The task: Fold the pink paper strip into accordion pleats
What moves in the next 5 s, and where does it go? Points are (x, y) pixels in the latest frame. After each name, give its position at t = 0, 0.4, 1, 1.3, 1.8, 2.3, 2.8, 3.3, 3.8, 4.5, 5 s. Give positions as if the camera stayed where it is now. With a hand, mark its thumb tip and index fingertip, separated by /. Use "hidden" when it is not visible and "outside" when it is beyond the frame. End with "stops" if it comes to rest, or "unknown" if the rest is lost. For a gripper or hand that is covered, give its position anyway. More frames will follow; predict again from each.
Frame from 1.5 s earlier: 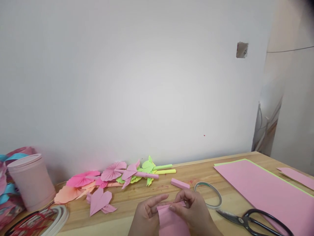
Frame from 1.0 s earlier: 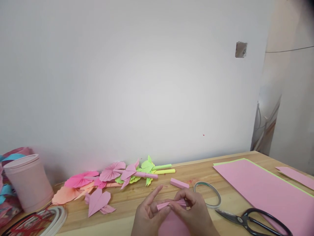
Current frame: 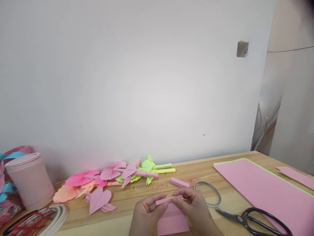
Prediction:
pink pleated paper strip: (172, 216) (171, 216) (170, 215) (171, 215) (173, 212) (173, 202) (167, 205) (171, 212) (171, 210) (169, 216) (170, 216)
left hand: (167, 202)/(166, 195) (168, 199)/(167, 199) (168, 200)/(167, 201) (169, 200)/(168, 202) (161, 197)/(164, 190) (154, 190)/(156, 186) (162, 196)/(168, 200) (169, 200)/(176, 199) (169, 202)/(173, 193) (173, 211)/(180, 208) (172, 210)/(176, 218)
right hand: (171, 196)/(172, 197) (170, 200)/(171, 196) (171, 201)/(173, 192) (171, 198)/(173, 192) (178, 189)/(175, 184) (178, 191)/(177, 182) (167, 211)/(166, 194) (168, 201)/(165, 205) (169, 199)/(164, 201) (167, 208)/(170, 212) (169, 206)/(170, 201)

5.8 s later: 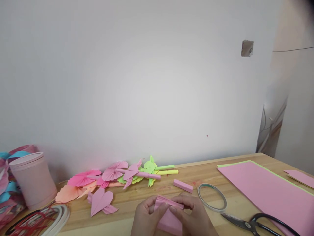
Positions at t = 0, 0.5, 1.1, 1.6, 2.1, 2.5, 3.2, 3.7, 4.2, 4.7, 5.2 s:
pink pleated paper strip: (169, 216) (172, 216) (172, 214) (171, 215) (172, 217) (172, 214) (173, 216) (166, 193) (175, 211) (172, 213) (175, 220)
left hand: (168, 203)/(169, 203) (171, 204)/(171, 204) (164, 197)/(172, 204) (171, 204)/(170, 204) (172, 205)/(175, 202) (168, 202)/(173, 198) (169, 204)/(174, 210) (165, 197)/(171, 201) (170, 205)/(173, 193) (172, 208)/(175, 195) (177, 213)/(182, 205)
right hand: (171, 205)/(168, 206) (171, 205)/(168, 208) (173, 202)/(171, 209) (173, 205)/(172, 205) (175, 202)/(172, 202) (183, 191)/(175, 189) (178, 195)/(176, 206) (170, 213)/(167, 209) (171, 205)/(172, 209) (172, 205)/(170, 212) (173, 207)/(172, 207)

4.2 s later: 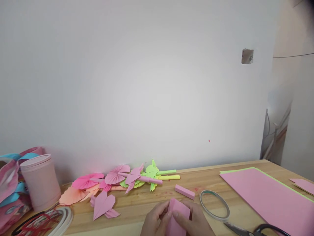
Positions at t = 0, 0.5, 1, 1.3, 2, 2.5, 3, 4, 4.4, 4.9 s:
pink pleated paper strip: (177, 218) (174, 219) (177, 226) (176, 221) (177, 223) (177, 225) (173, 220) (173, 224) stops
left hand: (172, 211)/(175, 199) (174, 214)/(176, 201) (178, 220)/(184, 211) (173, 212)/(176, 204) (175, 213)/(181, 206) (177, 214)/(181, 205) (173, 212)/(176, 202) (174, 213)/(177, 205) (174, 212)/(178, 210) (173, 210)/(177, 210)
right hand: (173, 210)/(174, 215) (173, 211)/(172, 219) (175, 213)/(174, 213) (177, 202)/(179, 206) (175, 207)/(176, 211) (175, 211)/(175, 211) (176, 208)/(178, 197) (176, 206)/(175, 215) (174, 210)/(172, 214) (175, 206)/(171, 212)

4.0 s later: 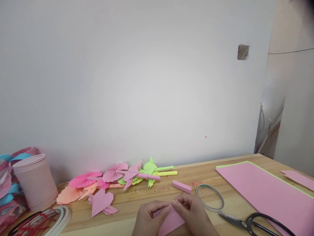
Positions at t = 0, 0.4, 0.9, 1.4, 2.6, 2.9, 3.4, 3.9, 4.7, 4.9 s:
pink pleated paper strip: (170, 218) (169, 218) (169, 217) (168, 210) (163, 207) (172, 218) (173, 218) (171, 213) (169, 208) (169, 209)
left hand: (170, 207)/(174, 200) (171, 206)/(175, 204) (169, 204)/(174, 204) (168, 202)/(158, 185) (162, 198)/(167, 196) (171, 207)/(171, 192) (173, 204)/(179, 197) (177, 208)/(181, 195) (173, 208)/(175, 218) (174, 209)/(176, 216)
right hand: (173, 200)/(172, 209) (171, 204)/(169, 208) (172, 200)/(168, 206) (174, 198)/(170, 197) (168, 222)/(164, 209) (171, 205)/(170, 203) (170, 206)/(172, 205) (172, 204)/(176, 205) (171, 209)/(173, 198) (171, 209)/(171, 205)

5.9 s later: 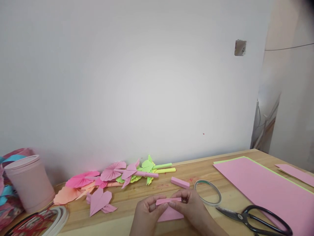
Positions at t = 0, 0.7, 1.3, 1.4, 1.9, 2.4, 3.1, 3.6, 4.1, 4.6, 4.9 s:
pink pleated paper strip: (169, 208) (170, 209) (170, 209) (170, 209) (169, 209) (168, 212) (171, 205) (164, 197) (170, 211) (167, 209) (168, 212)
right hand: (169, 204)/(170, 202) (170, 200)/(170, 203) (171, 198)/(173, 208) (171, 198)/(173, 207) (169, 206)/(170, 204) (171, 201)/(172, 203) (176, 191)/(175, 203) (168, 208)/(167, 197) (169, 203)/(171, 212) (170, 200)/(169, 196) (169, 203)/(169, 199)

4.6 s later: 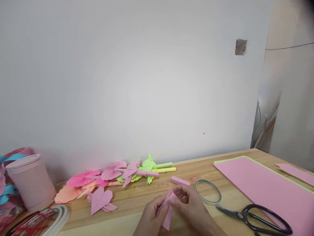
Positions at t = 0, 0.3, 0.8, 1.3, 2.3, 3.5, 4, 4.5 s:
pink pleated paper strip: (167, 208) (169, 211) (169, 212) (170, 202) (170, 202) (170, 206) (167, 190) (163, 196)
left hand: (172, 201)/(178, 191) (177, 211)/(182, 197) (174, 207)/(181, 196) (168, 203)/(170, 191) (169, 200)/(170, 196) (167, 200)/(168, 192) (163, 192)/(169, 199) (162, 194)/(168, 189)
right hand: (170, 199)/(170, 195) (170, 202)/(169, 198) (170, 207)/(171, 202) (174, 194)/(176, 196) (172, 197)/(170, 201) (173, 193)/(169, 198) (178, 193)/(170, 186) (173, 195)/(169, 191)

